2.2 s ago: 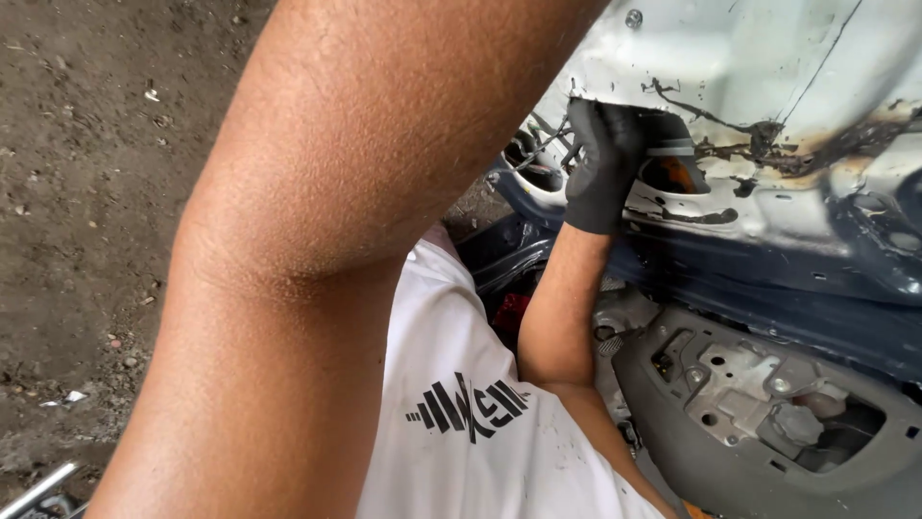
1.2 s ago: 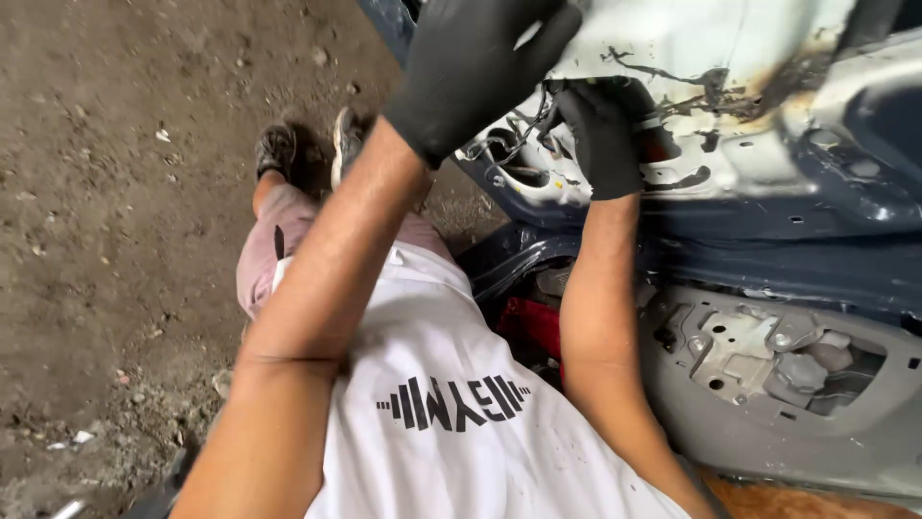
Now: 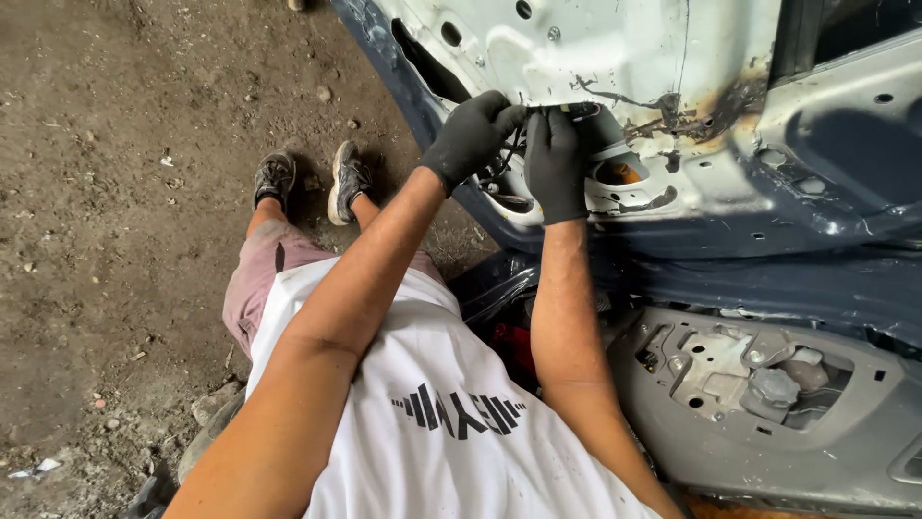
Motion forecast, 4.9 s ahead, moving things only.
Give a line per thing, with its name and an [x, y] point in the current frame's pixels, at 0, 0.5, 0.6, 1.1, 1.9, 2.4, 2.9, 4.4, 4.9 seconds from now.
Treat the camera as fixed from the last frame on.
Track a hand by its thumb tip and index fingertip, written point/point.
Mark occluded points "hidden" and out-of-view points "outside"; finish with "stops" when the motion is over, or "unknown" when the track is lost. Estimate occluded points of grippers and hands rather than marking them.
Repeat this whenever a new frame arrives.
black door wiring harness: [514, 141] [523, 141] [523, 142] [537, 158] [541, 162] [545, 158] [557, 158] [551, 153] [532, 153]
left hand: [522, 108]/[510, 118] [529, 108]/[522, 117] [533, 106]/[526, 117] [537, 119]/[534, 134] [539, 119]/[549, 135] [539, 122]/[547, 141] [552, 121]/[553, 148] [548, 114]/[544, 138] [533, 136]/[531, 150]
right hand: [535, 114]/[533, 109] [544, 113]/[540, 106] [543, 114]/[545, 96] [550, 124]/[550, 101] [552, 111]/[551, 105] [558, 115]/[554, 108] [570, 127]/[565, 110] [566, 110]/[565, 103] [554, 113]/[552, 111]

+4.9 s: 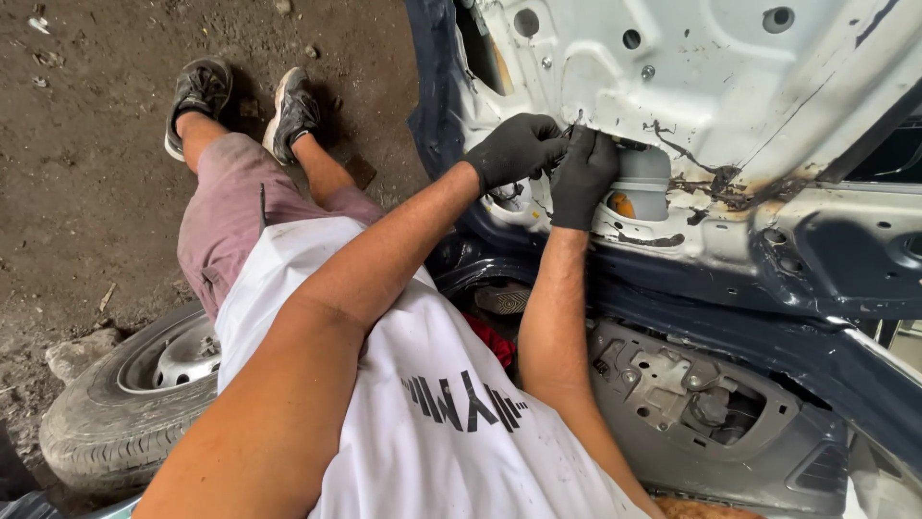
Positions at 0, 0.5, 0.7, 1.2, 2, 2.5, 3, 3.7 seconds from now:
left hand: [567, 145]/[558, 156] [574, 134]/[566, 152] [574, 132]/[564, 151] [569, 133]/[557, 150] [579, 131]/[565, 148] [575, 134]/[558, 148] [569, 121]/[553, 135] [564, 146]/[558, 151]
right hand: [585, 127]/[580, 122] [590, 126]/[586, 116] [589, 124]/[589, 110] [576, 139]/[568, 138] [590, 130]/[586, 116] [580, 133]/[590, 116] [585, 128]/[589, 110] [559, 159]/[574, 137]

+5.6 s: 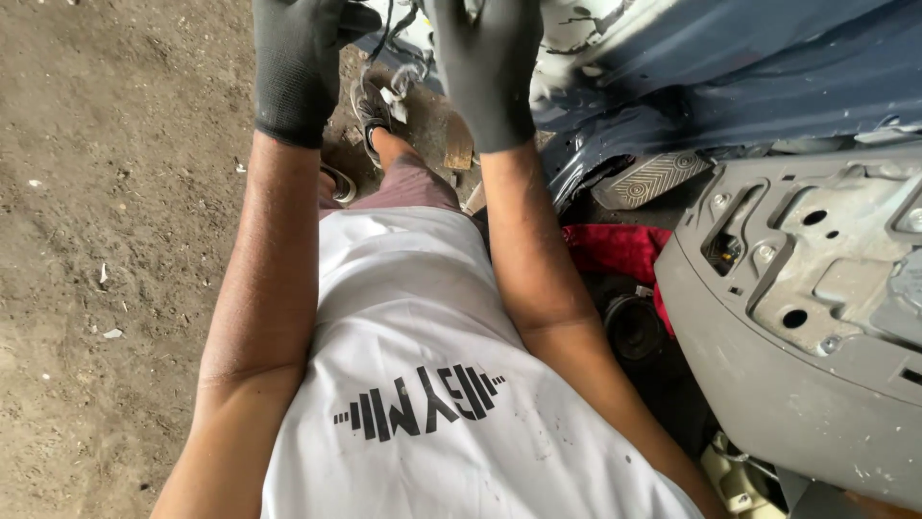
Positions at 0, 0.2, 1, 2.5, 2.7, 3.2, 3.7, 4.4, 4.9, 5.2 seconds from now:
orange-handled needle-nose pliers: hidden hidden hidden hidden outside outside [507, 479] [466, 312] [280, 150] [250, 111]
black door wiring harness: [401, 29] [389, 21] [423, 22] hidden outside stops

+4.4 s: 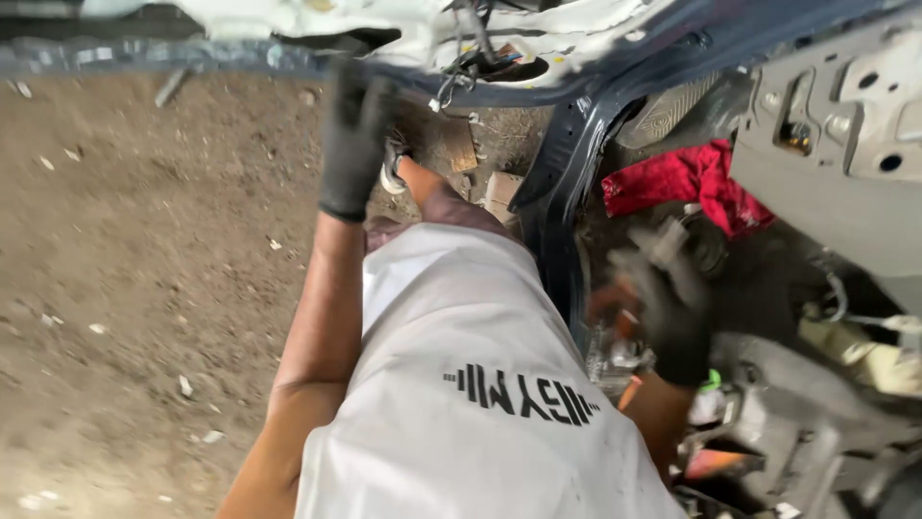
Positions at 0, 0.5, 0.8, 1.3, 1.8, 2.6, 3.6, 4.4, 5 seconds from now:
orange-handled needle-nose pliers: [634, 281] [474, 200] [476, 175] [518, 112] [515, 94] [464, 82] [479, 42] stops
black door wiring harness: [480, 40] [480, 40] [480, 40] [480, 40] [480, 40] outside outside stops
left hand: [396, 93]/[374, 55] [466, 142]/[477, 142] [461, 99]/[473, 102] [454, 62]/[450, 49] [465, 44]/[467, 42] [467, 12]/[473, 10] outside/[480, 14] [449, 2]/[481, 11] [460, 0]/[490, 15]
right hand: [625, 269]/[622, 243] [491, 205]/[493, 193] [503, 174]/[511, 176] [506, 137]/[496, 123] [518, 127]/[523, 125] [516, 102]/[493, 72] [507, 73]/[515, 80] [519, 95]/[508, 77] [515, 88]/[504, 76]

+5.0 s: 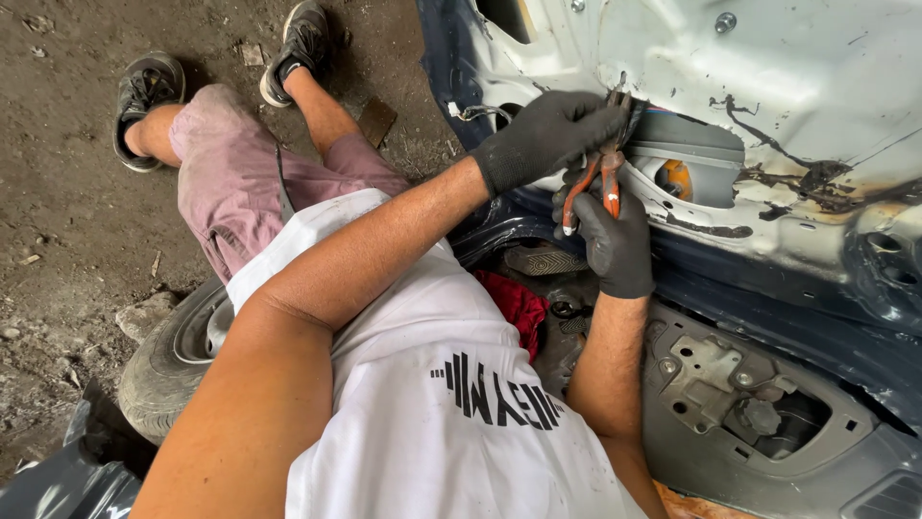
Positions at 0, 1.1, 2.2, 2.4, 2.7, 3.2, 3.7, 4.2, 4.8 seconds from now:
orange-handled needle-nose pliers: [606, 156] [621, 161] [603, 177] [601, 175] [603, 179] [609, 167] [615, 166] [623, 155] [624, 160]
left hand: [620, 118]/[609, 140] [637, 144]/[626, 152] [626, 142]/[611, 153] [627, 146]/[605, 158] [628, 148]/[612, 154] [629, 120]/[614, 139] [637, 123]/[622, 138] [636, 131]/[619, 144] [641, 131]/[626, 149]
right hand: [580, 198]/[574, 180] [596, 188]/[610, 183] [573, 218]/[573, 215] [568, 219]/[567, 220] [573, 220]/[572, 221] [588, 210]/[583, 192] [597, 210]/[588, 189] [592, 177]/[598, 182] [602, 179]/[616, 183]

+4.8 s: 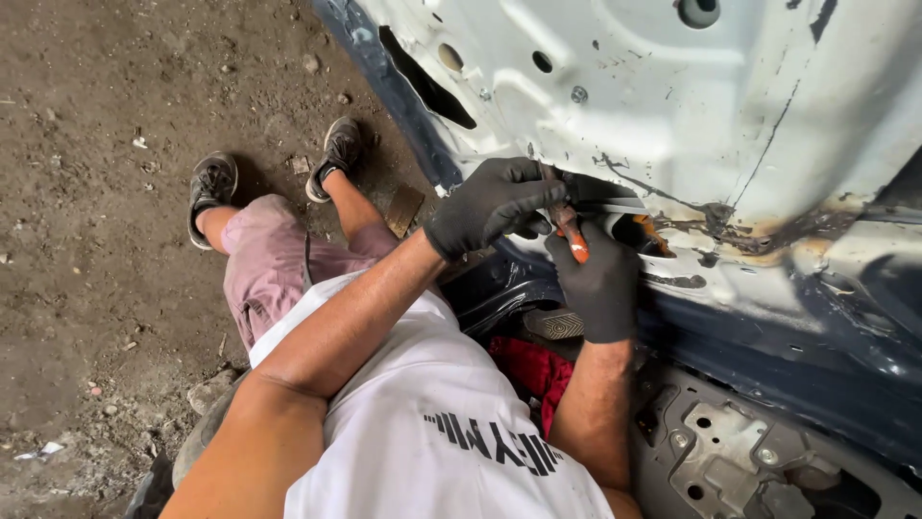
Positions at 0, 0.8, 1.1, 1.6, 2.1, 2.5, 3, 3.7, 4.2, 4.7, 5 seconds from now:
orange-handled needle-nose pliers: [562, 213] [560, 217] [560, 212] [514, 222] [515, 216] [519, 215] [530, 214] [529, 219] [537, 216] [534, 209] [534, 210]
black door wiring harness: [566, 181] [569, 189] [567, 180] [545, 190] [545, 190] [545, 190] [548, 187] [554, 179] [553, 188] [546, 180] [548, 178]
left hand: [561, 186]/[559, 203] [562, 189]/[562, 199] [555, 186]/[555, 193] [524, 184]/[530, 191] [527, 182]/[530, 186] [531, 181]/[531, 187] [534, 185]/[532, 190] [545, 179]/[528, 182] [540, 170]/[528, 189] [528, 161]/[529, 184] [534, 179]/[536, 181]
right hand: [549, 234]/[568, 236] [548, 244]/[557, 237] [545, 241]/[551, 245] [481, 258]/[489, 254] [480, 242]/[482, 243] [487, 237]/[493, 251] [510, 239]/[526, 258] [525, 243]/[520, 250] [495, 280]/[583, 223] [511, 272]/[572, 208] [521, 269]/[567, 202]

